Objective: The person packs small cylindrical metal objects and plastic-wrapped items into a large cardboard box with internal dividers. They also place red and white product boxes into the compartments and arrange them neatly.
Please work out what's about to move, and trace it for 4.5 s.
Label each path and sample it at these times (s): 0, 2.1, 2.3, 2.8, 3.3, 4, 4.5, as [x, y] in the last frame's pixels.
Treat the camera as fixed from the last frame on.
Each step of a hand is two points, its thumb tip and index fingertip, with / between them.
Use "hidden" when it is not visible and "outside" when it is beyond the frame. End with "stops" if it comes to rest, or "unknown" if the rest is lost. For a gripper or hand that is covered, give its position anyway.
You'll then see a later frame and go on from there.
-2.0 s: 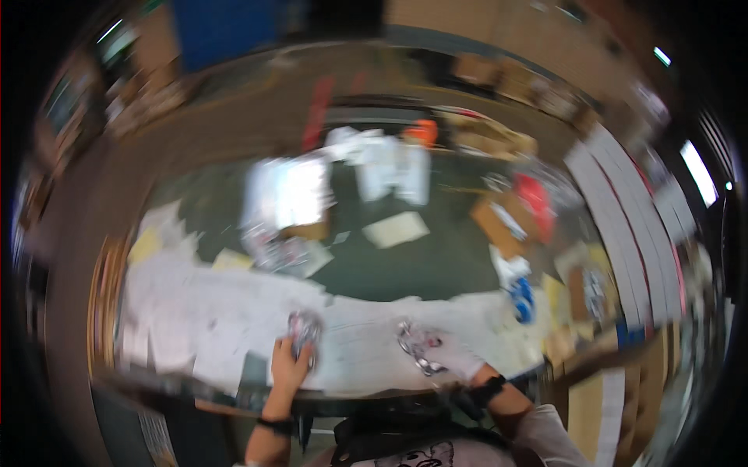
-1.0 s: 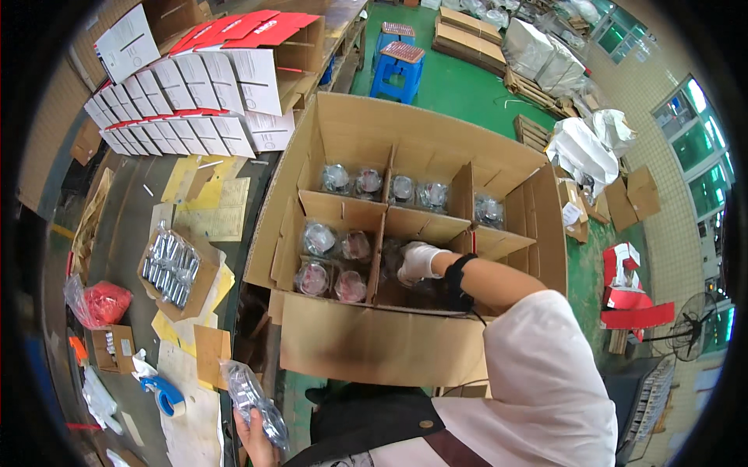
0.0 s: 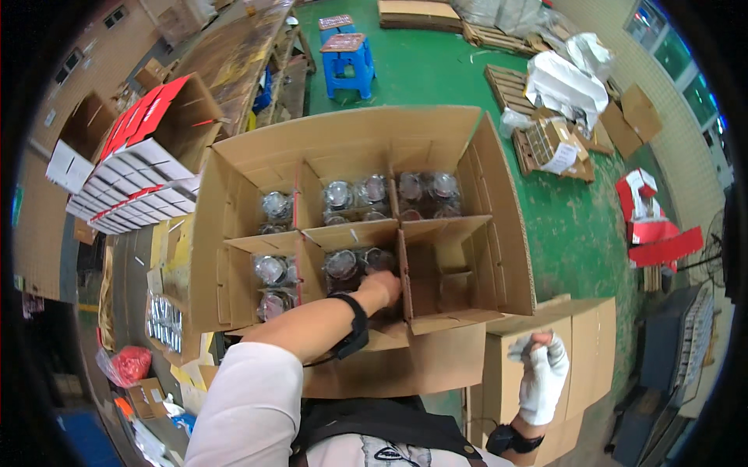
plastic-wrapped chrome parts: [378, 264] hidden hidden hidden [388, 290] stops
plastic-wrapped chrome parts: hidden outside outside outside [239, 452] [256, 386] [403, 305]
plastic-wrapped chrome parts: hidden outside outside outside [398, 430] [438, 283] [443, 275]
left hand: [396, 295]/[391, 281] outside outside outside [227, 459]/[227, 444] [255, 399]/[247, 376] [412, 302]/[409, 294]
right hand: [538, 344]/[535, 337] outside outside outside [409, 449]/[401, 419] [427, 296]/[436, 291] [494, 288]/[488, 268]

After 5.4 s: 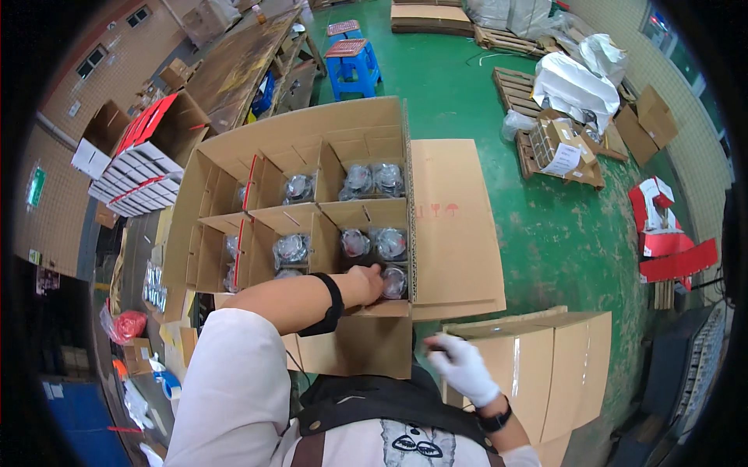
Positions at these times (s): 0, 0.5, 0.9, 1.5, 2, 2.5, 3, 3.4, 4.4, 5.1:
plastic-wrapped chrome parts: [392, 281] [397, 282] [402, 281] [363, 284] [363, 284] hidden hidden hidden hidden hidden
small bags of metal cylinders: hidden hidden hidden hidden [155, 303] [159, 282] [165, 287] [138, 306] [156, 306] [162, 345]
left hand: [368, 295]/[371, 290] [380, 287]/[382, 287] [379, 293]/[387, 291] [268, 352]/[274, 340] [158, 309]/[156, 308] [162, 279]/[154, 277] [169, 282]/[162, 276] [140, 301]/[142, 300] [151, 303]/[153, 302] [160, 344]/[161, 341]
right hand: [434, 355]/[430, 340] [456, 366]/[437, 350] [426, 373]/[412, 357] [394, 333]/[386, 323] [374, 334]/[376, 326] [116, 240]/[126, 239] [152, 261]/[156, 260] [169, 279]/[172, 276] [145, 282]/[146, 279] [175, 298]/[178, 295]

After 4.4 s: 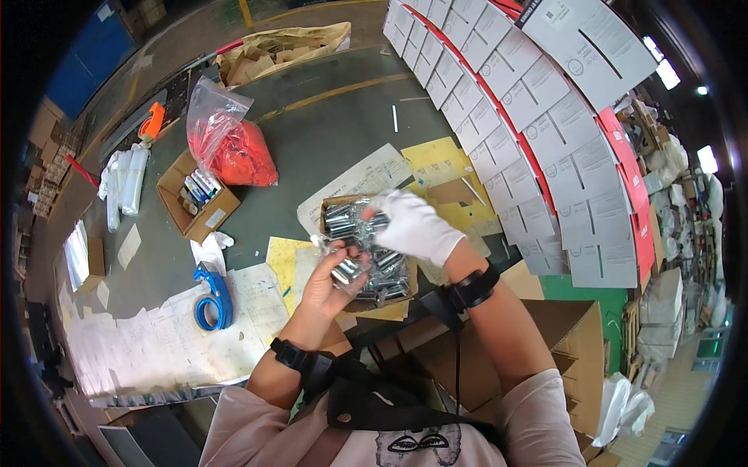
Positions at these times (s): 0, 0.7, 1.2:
small bags of metal cylinders: [345, 267] [290, 319] [304, 306]
left hand: [340, 249]/[341, 244] [290, 317]/[286, 297] [303, 307]/[308, 280]
right hand: [377, 230]/[376, 214] [377, 292]/[377, 281] [389, 261]/[400, 249]

